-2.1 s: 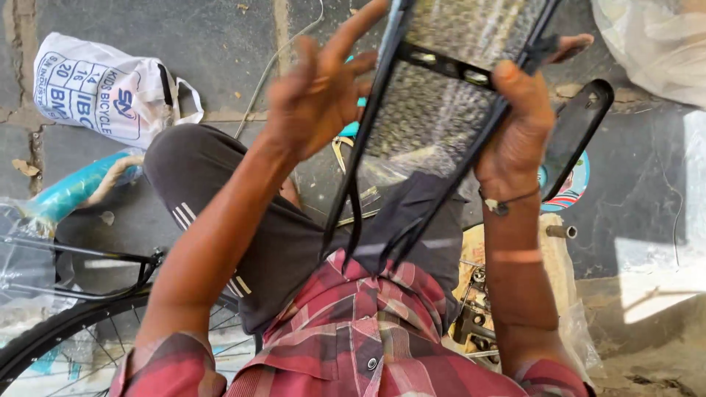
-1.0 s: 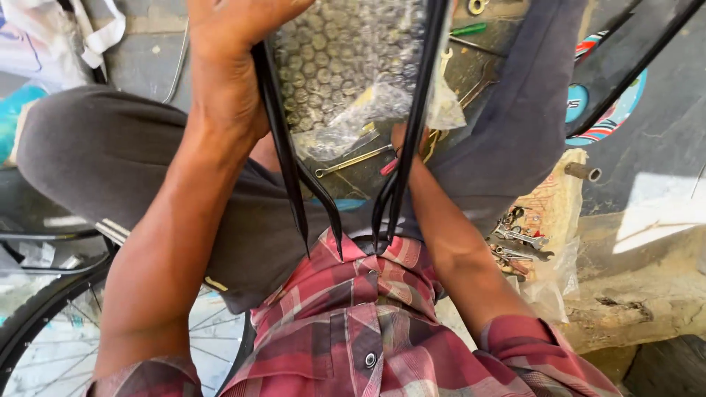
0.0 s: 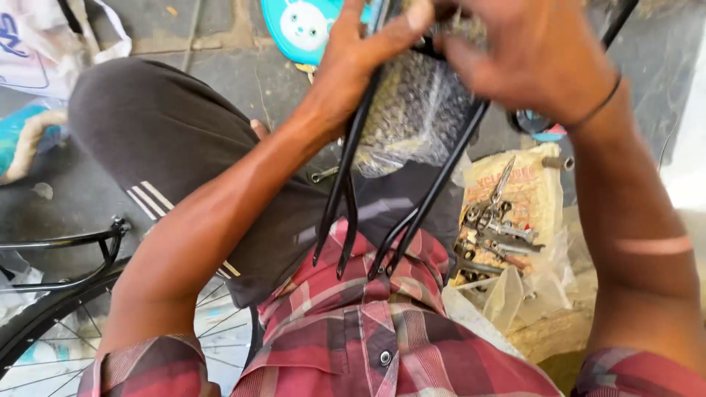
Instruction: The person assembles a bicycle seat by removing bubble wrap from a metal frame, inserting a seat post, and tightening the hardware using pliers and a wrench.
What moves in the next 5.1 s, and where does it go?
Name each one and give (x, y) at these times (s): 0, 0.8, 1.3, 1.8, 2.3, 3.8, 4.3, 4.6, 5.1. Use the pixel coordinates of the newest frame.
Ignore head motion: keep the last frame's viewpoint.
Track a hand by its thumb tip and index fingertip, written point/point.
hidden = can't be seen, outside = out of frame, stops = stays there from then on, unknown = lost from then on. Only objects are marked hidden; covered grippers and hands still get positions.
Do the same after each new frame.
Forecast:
black metal rack frame with bubble-wrapped seat: (417, 83) (439, 84) (442, 86) (447, 85) (453, 84) (464, 147) (467, 149) (465, 147) (463, 145)
left hand: (414, 24)/outside (443, 34)/outside (443, 36)/outside (441, 43)/outside (452, 50)/outside (474, 106)/(478, 77) (477, 104)/(476, 84) (476, 104)/(475, 80) (473, 100)/(471, 87)

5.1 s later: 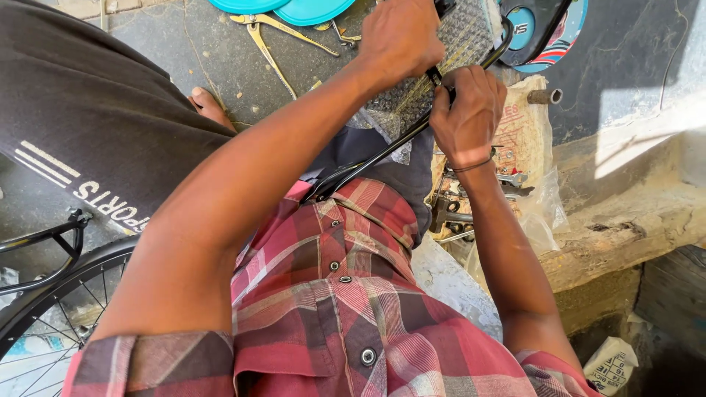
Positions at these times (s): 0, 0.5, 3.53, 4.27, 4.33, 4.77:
black metal rack frame with bubble-wrapped seat: (417, 93) (155, 70) (124, 147) (41, 275) (36, 286) outside
left hand: (422, 38)/(418, 22) (212, 4)/(193, 0) (120, 181)/(59, 105) outside outside (7, 198)/outside
right hand: (441, 89)/(447, 85) (231, 56)/(217, 32) (295, 9)/(308, 6) (447, 39)/(445, 37) (460, 24)/(453, 30) (414, 119)/(417, 121)

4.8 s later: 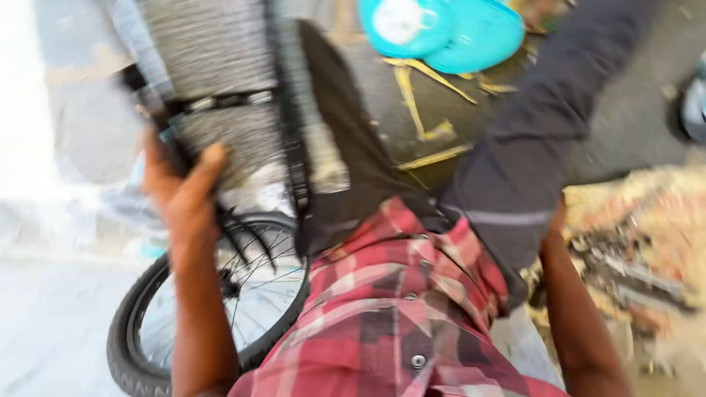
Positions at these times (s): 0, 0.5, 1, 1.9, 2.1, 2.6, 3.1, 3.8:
black metal rack frame with bubble-wrapped seat: (221, 110) (268, 100) (283, 96) (290, 89) (280, 92) (278, 104) stops
pink-handled pliers: hidden hidden (501, 127) (530, 137) (538, 141) (665, 146) (390, 127) (587, 139)
left hand: (215, 155)/(168, 116) (257, 140)/(227, 90) (268, 130)/(235, 82) (275, 132)/(228, 71) (267, 129)/(208, 73) (261, 140)/(200, 87) (264, 145)/(196, 73) (266, 140)/(181, 75)

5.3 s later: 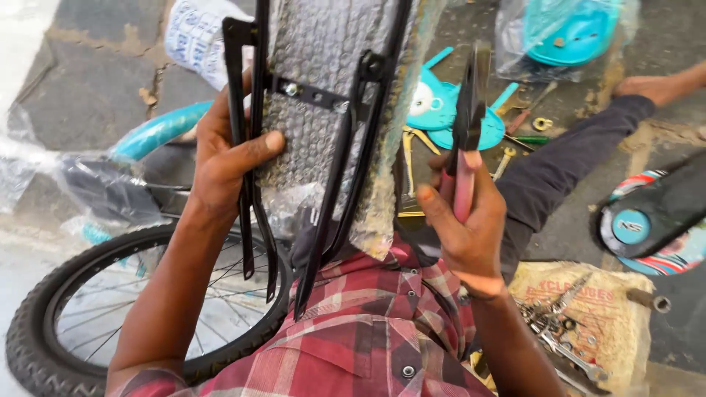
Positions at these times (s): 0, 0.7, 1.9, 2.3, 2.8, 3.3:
black metal rack frame with bubble-wrapped seat: (318, 110) (335, 126) (345, 96) (318, 111) (327, 133) (318, 135)
pink-handled pliers: (468, 143) (453, 117) (446, 168) (508, 177) (420, 178) (433, 157)
left hand: (278, 141)/(265, 71) (302, 147)/(300, 79) (329, 123)/(288, 39) (288, 123)/(261, 61) (306, 153)/(283, 84) (304, 147)/(288, 91)
right hand: (422, 185)/(436, 164) (390, 167)/(437, 99) (427, 208)/(439, 179) (465, 238)/(488, 223) (410, 247)/(416, 216) (397, 220)/(399, 164)

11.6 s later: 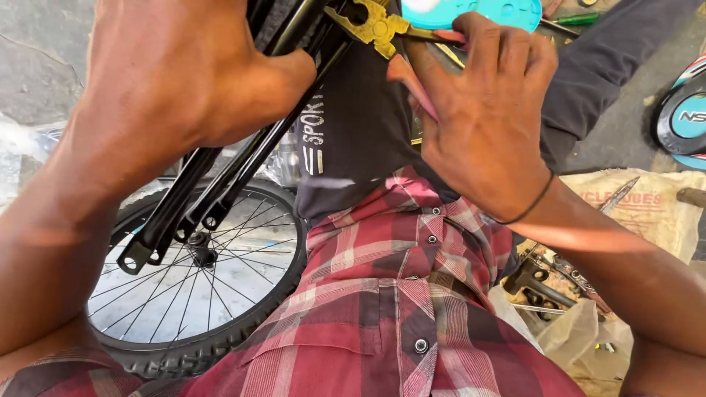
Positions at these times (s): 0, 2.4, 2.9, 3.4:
black metal rack frame with bubble-wrapped seat: (289, 55) hidden hidden (337, 34)
pink-handled pliers: (406, 53) (419, 50) (416, 76) (421, 53)
right hand: (418, 94)/(412, 56) (429, 94)/(438, 65) (410, 129)/(403, 93) (435, 81)/(449, 62)

